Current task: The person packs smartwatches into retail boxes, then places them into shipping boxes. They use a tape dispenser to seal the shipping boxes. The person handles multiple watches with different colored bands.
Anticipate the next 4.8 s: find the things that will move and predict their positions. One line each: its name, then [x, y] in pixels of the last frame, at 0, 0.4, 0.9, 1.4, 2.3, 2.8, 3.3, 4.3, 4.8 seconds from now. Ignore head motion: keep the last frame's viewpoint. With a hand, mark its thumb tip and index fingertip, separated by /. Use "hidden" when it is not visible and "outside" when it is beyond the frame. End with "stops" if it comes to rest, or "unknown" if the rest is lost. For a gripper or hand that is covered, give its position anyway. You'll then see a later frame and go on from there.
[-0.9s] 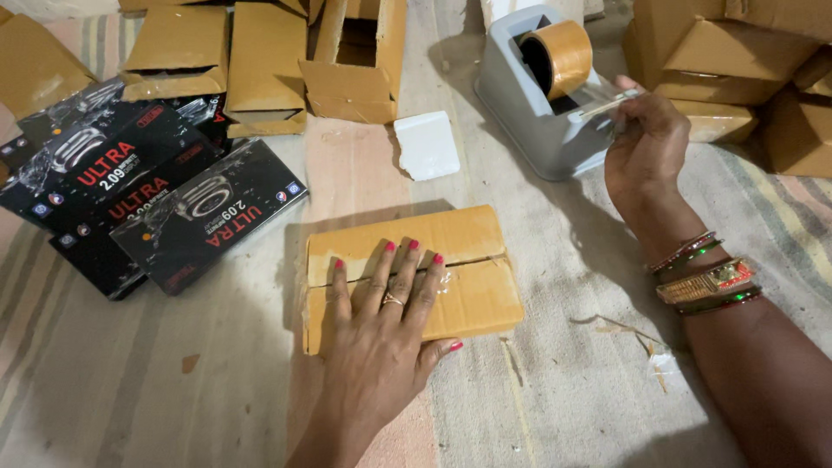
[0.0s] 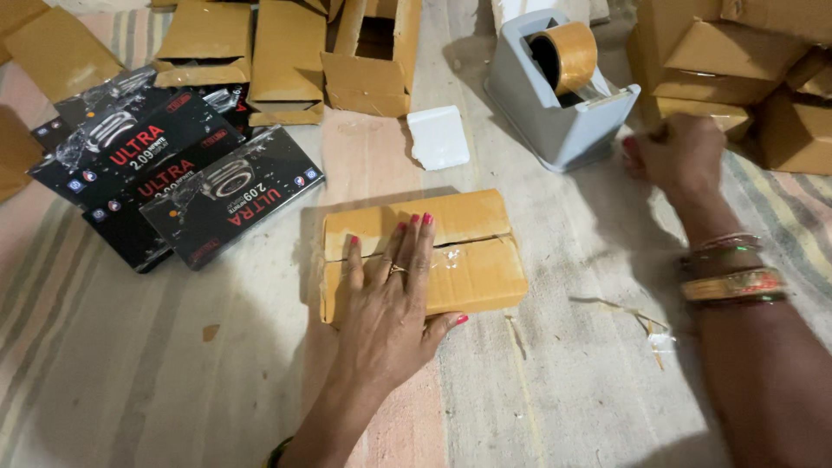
small brown cardboard shipping box: [422, 255] [422, 253] [415, 252] [412, 254] [415, 259] [416, 261] [421, 261] [432, 263] [428, 222]
strip of clear tape: [533, 163] [497, 196] [410, 248] [418, 249] [427, 257] [425, 261] [431, 260] [437, 262] hidden
left hand: [463, 318]/[419, 217] [422, 280]/[363, 202] [399, 269]/[375, 214] [435, 314]/[386, 219] [438, 326]/[407, 232] [454, 326]/[397, 223] [454, 306]/[380, 222] [349, 266]/[343, 259] [353, 274]/[330, 213]
right hand: [630, 131]/[640, 134] [528, 190]/[517, 196] [429, 258]/[426, 208] [434, 312]/[415, 178] [436, 320]/[406, 209] [419, 243]/[444, 191] [451, 232]/[445, 183] [483, 230]/[505, 225] [507, 230]/[498, 162]

